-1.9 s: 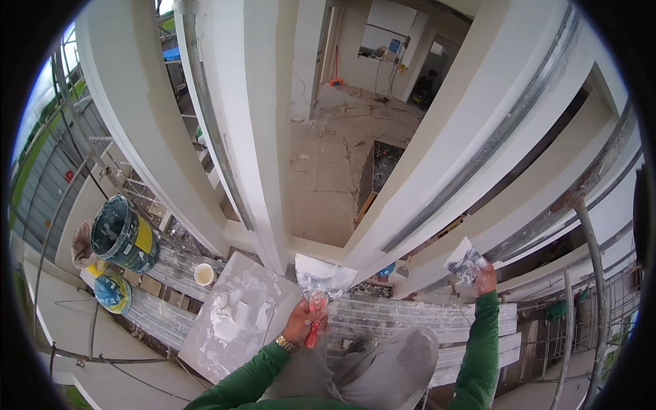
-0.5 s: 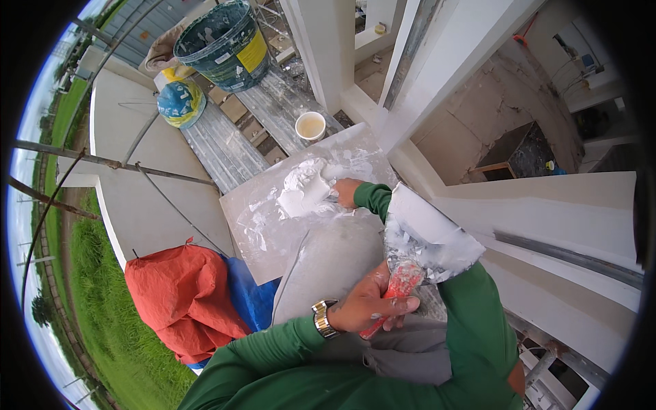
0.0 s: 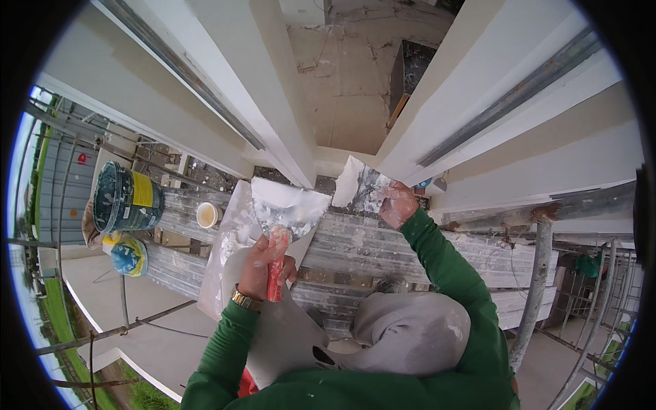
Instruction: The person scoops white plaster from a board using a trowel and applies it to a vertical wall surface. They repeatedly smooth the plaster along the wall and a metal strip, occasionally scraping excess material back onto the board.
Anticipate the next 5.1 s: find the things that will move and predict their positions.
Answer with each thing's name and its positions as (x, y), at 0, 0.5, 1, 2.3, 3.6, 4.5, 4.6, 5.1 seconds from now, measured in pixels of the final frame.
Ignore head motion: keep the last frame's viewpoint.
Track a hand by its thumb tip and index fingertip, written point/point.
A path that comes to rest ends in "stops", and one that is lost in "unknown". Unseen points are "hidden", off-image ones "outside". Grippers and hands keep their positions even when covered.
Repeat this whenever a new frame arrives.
wide putty knife with red handle: (282, 228) (407, 221) (415, 188) (325, 227) (389, 171) (349, 210) (350, 212) (376, 208)
flat metal scraper blade: (361, 188) (449, 236) (449, 223) (445, 151) (428, 187) (444, 138) (446, 150) (397, 206)
left hand: (282, 247)/(285, 235) (396, 236)/(398, 233) (411, 207)/(412, 190) (325, 246)/(320, 233) (391, 193)/(387, 176) (345, 228)/(346, 214) (347, 231)/(347, 217) (364, 215)/(367, 211)
right hand: (381, 190)/(375, 174) (456, 264)/(457, 244) (454, 236)/(456, 231) (439, 161)/(445, 151) (432, 191)/(429, 187) (434, 152)/(445, 142) (440, 161)/(449, 149) (404, 221)/(405, 201)

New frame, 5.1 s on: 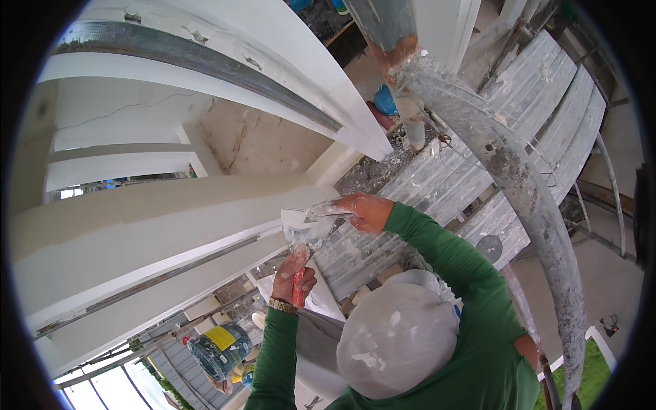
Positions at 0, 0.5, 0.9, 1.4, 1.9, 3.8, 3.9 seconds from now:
wide putty knife with red handle: (302, 244) (288, 258) (288, 260) (292, 257) (293, 254) (283, 257) (283, 256)
flat metal scraper blade: (328, 212) (344, 123) (333, 113) (318, 105) hidden (320, 93) (321, 92)
left hand: (297, 262)/(298, 255) (289, 274)/(289, 267) (289, 275)/(290, 269) (293, 274)/(294, 267) (295, 271)/(295, 265) (284, 277)/(287, 268) (284, 276)/(287, 267)
right hand: (349, 214)/(330, 200) (346, 128)/(346, 115) (336, 126)/(334, 116) (325, 118)/(321, 107) (305, 105)/(300, 94) (329, 93)/(329, 84) (329, 93)/(329, 84)

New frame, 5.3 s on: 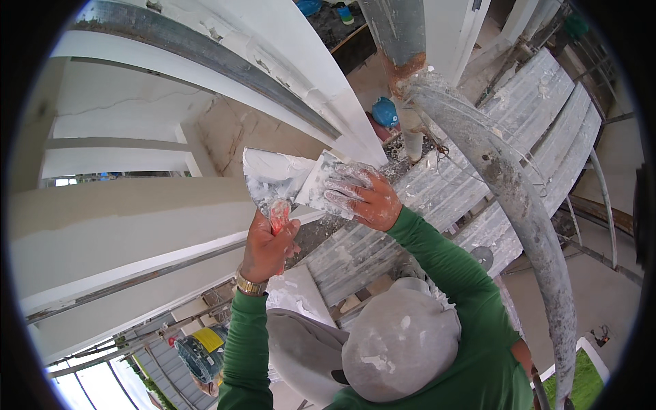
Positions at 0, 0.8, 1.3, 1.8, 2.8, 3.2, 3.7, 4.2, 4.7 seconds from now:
wide putty knife with red handle: (278, 195) (288, 231) (306, 257) (259, 279) (241, 288) (201, 351) (212, 387) (216, 386) (218, 392)
flat metal scraper blade: (330, 184) (341, 111) (318, 87) (340, 184) (322, 162) (295, 288) (304, 317) (313, 322) (299, 332)
left hand: (292, 223)/(279, 207) (300, 248)/(290, 234) (317, 276)/(310, 268) (272, 290)/(270, 287) (249, 299)/(246, 294) (213, 356)/(205, 346) (224, 395)/(214, 385) (226, 392)/(217, 382) (229, 401)/(223, 392)
right hand: (356, 204)/(338, 192) (353, 130)/(343, 109) (334, 91)/(334, 79) (348, 177)/(346, 167) (330, 163)/(325, 148) (305, 279)/(297, 281) (316, 322)/(319, 318) (321, 321)/(322, 320) (309, 334)/(309, 332)

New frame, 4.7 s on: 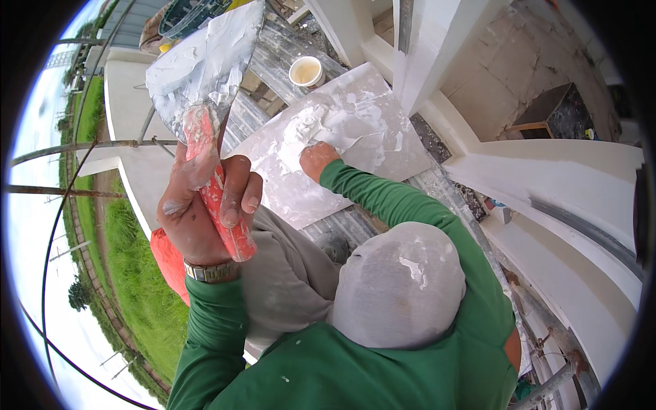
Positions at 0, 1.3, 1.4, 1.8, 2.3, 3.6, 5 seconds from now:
wide putty knife with red handle: (203, 108) (528, 279) (531, 282) (553, 264) (560, 255) (465, 221) (528, 217)
flat metal scraper blade: (311, 145) (547, 294) (544, 290) (533, 301) (561, 296) (576, 248) (540, 278)
left hand: (194, 159)/(207, 119) (513, 281)/(516, 277) (517, 287)/(521, 279) (531, 274)/(551, 257) (539, 242)/(558, 238) (442, 239)/(455, 223) (511, 236)/(511, 220)
right hand: (312, 161)/(313, 160) (522, 313)/(548, 301) (524, 308)/(547, 299) (514, 316)/(531, 310) (547, 301)/(564, 302) (571, 253)/(577, 254) (541, 285)/(548, 276)

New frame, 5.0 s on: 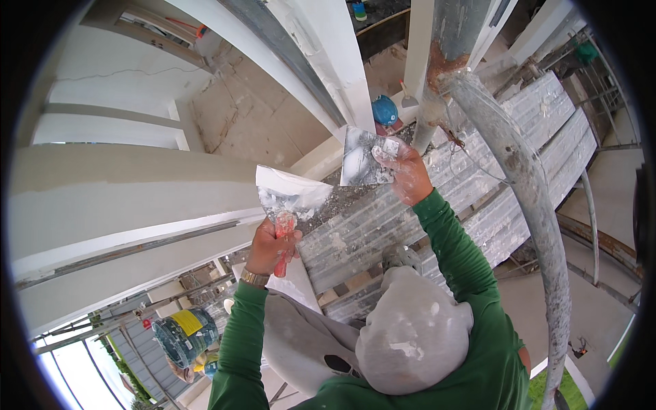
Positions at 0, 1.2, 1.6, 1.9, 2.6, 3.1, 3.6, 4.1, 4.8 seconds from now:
wide putty knife with red handle: (287, 210) (306, 239) (298, 240) (245, 251) (199, 396) (206, 401) (203, 374) (230, 287) (329, 225)
flat metal scraper blade: (367, 158) (321, 70) (333, 91) (342, 189) (268, 311) (285, 341) (288, 308) (285, 218) (398, 171)
left hand: (299, 234)/(292, 226) (317, 253)/(306, 245) (311, 257)/(300, 253) (255, 270)/(251, 264) (213, 404)/(197, 390) (218, 409)/(207, 396) (213, 380)/(205, 369) (229, 303)/(235, 290) (325, 259)/(327, 233)
right hand: (374, 157)/(369, 140) (322, 87)/(326, 71) (342, 113)/(341, 96) (351, 195)/(347, 186) (279, 316)/(277, 316) (296, 344)/(295, 341) (298, 305)/(300, 302) (309, 221)/(294, 208) (408, 194)/(397, 175)

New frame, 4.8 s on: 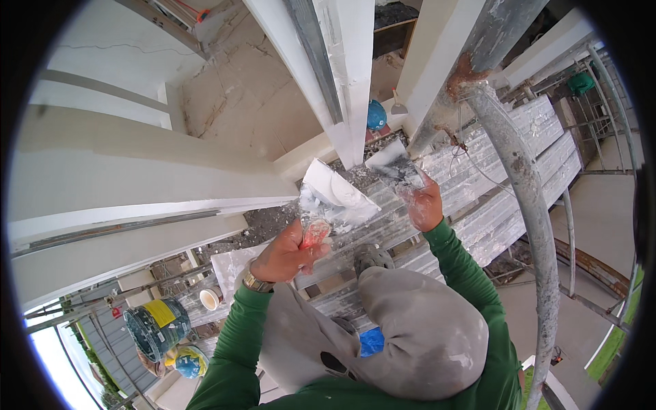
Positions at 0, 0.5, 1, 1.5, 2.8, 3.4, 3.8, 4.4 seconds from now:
wide putty knife with red handle: (326, 215) (301, 216) (287, 248) (295, 237) (296, 201) (297, 238) stops
flat metal scraper blade: (396, 169) (363, 134) (331, 32) (351, 72) (349, 112) (350, 36) (344, 50) (361, 42)
left hand: (320, 249)/(323, 224) (300, 238)/(293, 216) (298, 273)/(290, 260) (301, 257)/(299, 246) (303, 230)/(292, 200) (305, 264)/(297, 242) (304, 271)/(295, 249) (303, 266)/(295, 248)
right hand: (403, 192)/(395, 173) (380, 143)/(375, 132) (314, 57)/(331, 36) (357, 90)/(354, 66) (361, 142)/(354, 112) (360, 44)/(363, 31) (361, 55)/(364, 44) (363, 67)/(364, 49)

